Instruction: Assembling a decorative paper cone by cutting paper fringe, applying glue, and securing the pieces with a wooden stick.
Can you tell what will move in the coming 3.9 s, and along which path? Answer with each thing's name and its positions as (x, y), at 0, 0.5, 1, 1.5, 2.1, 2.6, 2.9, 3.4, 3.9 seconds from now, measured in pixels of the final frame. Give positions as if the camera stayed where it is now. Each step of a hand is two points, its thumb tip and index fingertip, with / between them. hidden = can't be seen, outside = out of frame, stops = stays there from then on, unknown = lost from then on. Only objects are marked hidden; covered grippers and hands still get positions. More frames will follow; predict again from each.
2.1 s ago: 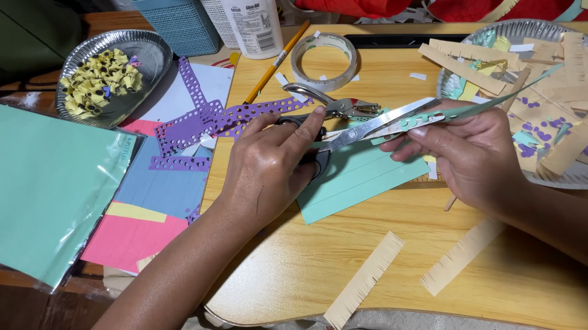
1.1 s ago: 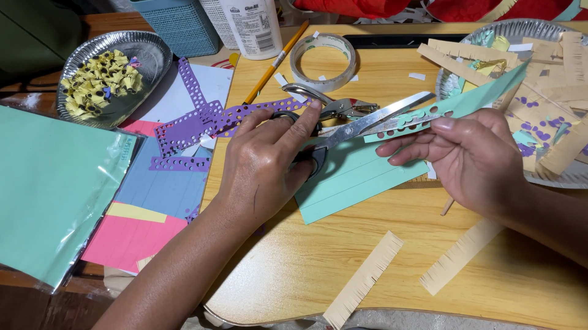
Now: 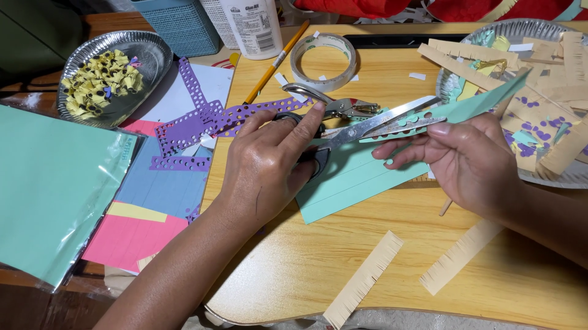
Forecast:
mint hole-punched paper strip: (454, 114) (450, 113) (448, 111) (450, 105) (462, 97) (466, 94) (469, 96) (468, 96) (466, 91)
left hand: (299, 154)/(320, 107) (298, 154)/(321, 108) (298, 151)/(319, 105) (297, 153)/(317, 106) (289, 146)/(311, 106) (290, 146)/(313, 107) (292, 150)/(313, 112) (294, 148)/(312, 113) (300, 156)/(313, 111)
right hand: (432, 129)/(426, 170) (433, 129)/(429, 168) (435, 129)/(413, 157) (439, 121)/(415, 154) (449, 113)/(454, 146) (452, 109)/(461, 147) (452, 115)/(479, 154) (455, 116)/(478, 154) (452, 105)/(475, 152)

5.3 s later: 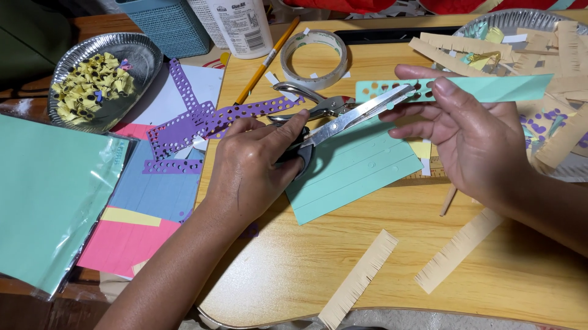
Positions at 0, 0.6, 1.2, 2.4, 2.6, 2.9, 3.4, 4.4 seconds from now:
mint hole-punched paper strip: (455, 89) (449, 89) (440, 91) (445, 101) (441, 101) (441, 101) (439, 103) (436, 101)
right hand: (439, 83)/(401, 87) (426, 90)/(437, 77) (429, 91)/(441, 82) (425, 100)/(439, 91) (426, 98)/(438, 91) (424, 100)/(437, 90) (422, 100)/(433, 90) (423, 99)/(431, 90)

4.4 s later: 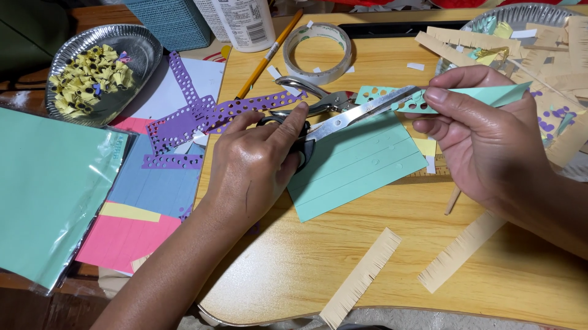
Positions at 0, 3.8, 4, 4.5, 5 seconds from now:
black-handled scissors: (323, 128) (301, 112) (308, 118) (305, 125) (305, 125)
mint hole-punched paper strip: (443, 98) hidden (473, 85) (421, 94) (421, 94)
tiny mint paper piece: hidden (373, 133) (377, 134) (382, 140) (384, 137)
left hand: (284, 148)/(304, 106) (266, 93)/(288, 69) (271, 116)/(290, 85) (265, 133)/(283, 94) (265, 130)/(283, 91)
right hand: (429, 96)/(438, 86) (478, 142)/(443, 166) (415, 72)/(413, 76) (398, 101)/(378, 90) (380, 127)/(382, 132)

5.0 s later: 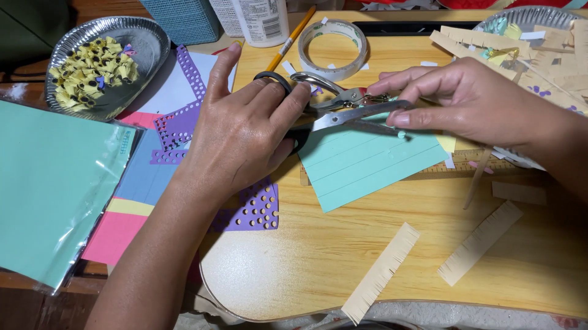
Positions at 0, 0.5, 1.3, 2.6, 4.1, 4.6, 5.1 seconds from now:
black-handled scissors: (322, 122) (323, 118) (316, 112) (301, 95) (325, 41) (324, 51) (331, 42)
tiny mint paper piece: (401, 135) (396, 129) (398, 111) hidden hidden hidden hidden
left hand: (280, 127)/(302, 87) (281, 116)/(302, 84) (277, 129)/(289, 87) (265, 118)/(275, 77) (301, 64)/(296, 24) (298, 65)/(284, 54) (299, 57)/(311, 37)
right hand: (396, 125)/(397, 130) (398, 141)/(401, 139) (392, 112)/(407, 93) (432, 112)/(415, 110) unknown

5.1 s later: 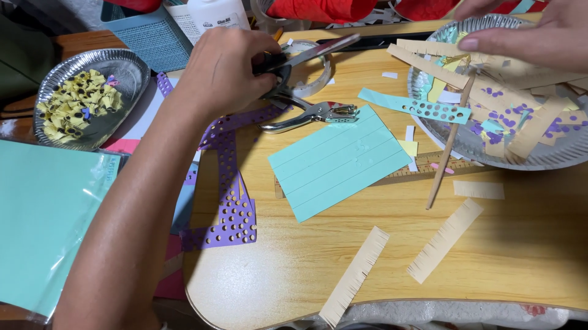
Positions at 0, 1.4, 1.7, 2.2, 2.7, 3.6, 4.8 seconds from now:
black-handled scissors: (294, 60) (337, 142) (341, 143) (340, 144) (294, 73) (302, 64) (305, 64)
left hand: (265, 77)/(275, 58) (307, 157)/(312, 114) (313, 164)/(316, 119) (311, 163)/(313, 117) (270, 95)/(262, 68) (273, 70)/(270, 64) outside/(191, 9)
right hand: (456, 45)/(460, 22) (410, 138)/(410, 145) (420, 128)/(419, 146) (407, 145)/(404, 159) (489, 40)/(487, 48) (546, 6)/(541, 17) unknown

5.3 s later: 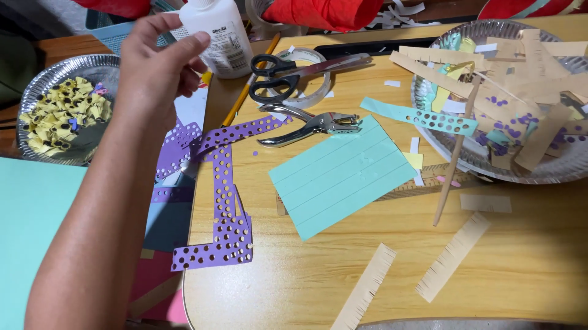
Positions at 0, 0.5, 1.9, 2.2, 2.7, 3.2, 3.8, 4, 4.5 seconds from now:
white Elmer's glue bottle: (219, 39) (221, 28) (549, 12) outside (578, 84) (509, 96) (470, 68) (463, 60) (461, 66)
red paper cone with yellow fringe: hidden hidden (484, 131) (478, 152) (482, 192) (467, 179) (461, 175) stops
left hand: (205, 37)/(184, 23) (228, 43)/(223, 36) outside (578, 39)/(511, 48) (531, 106)/(476, 47) (487, 91)/(434, 46) (463, 79)/(425, 43) (454, 72)/(426, 44) (456, 75)/(427, 43)

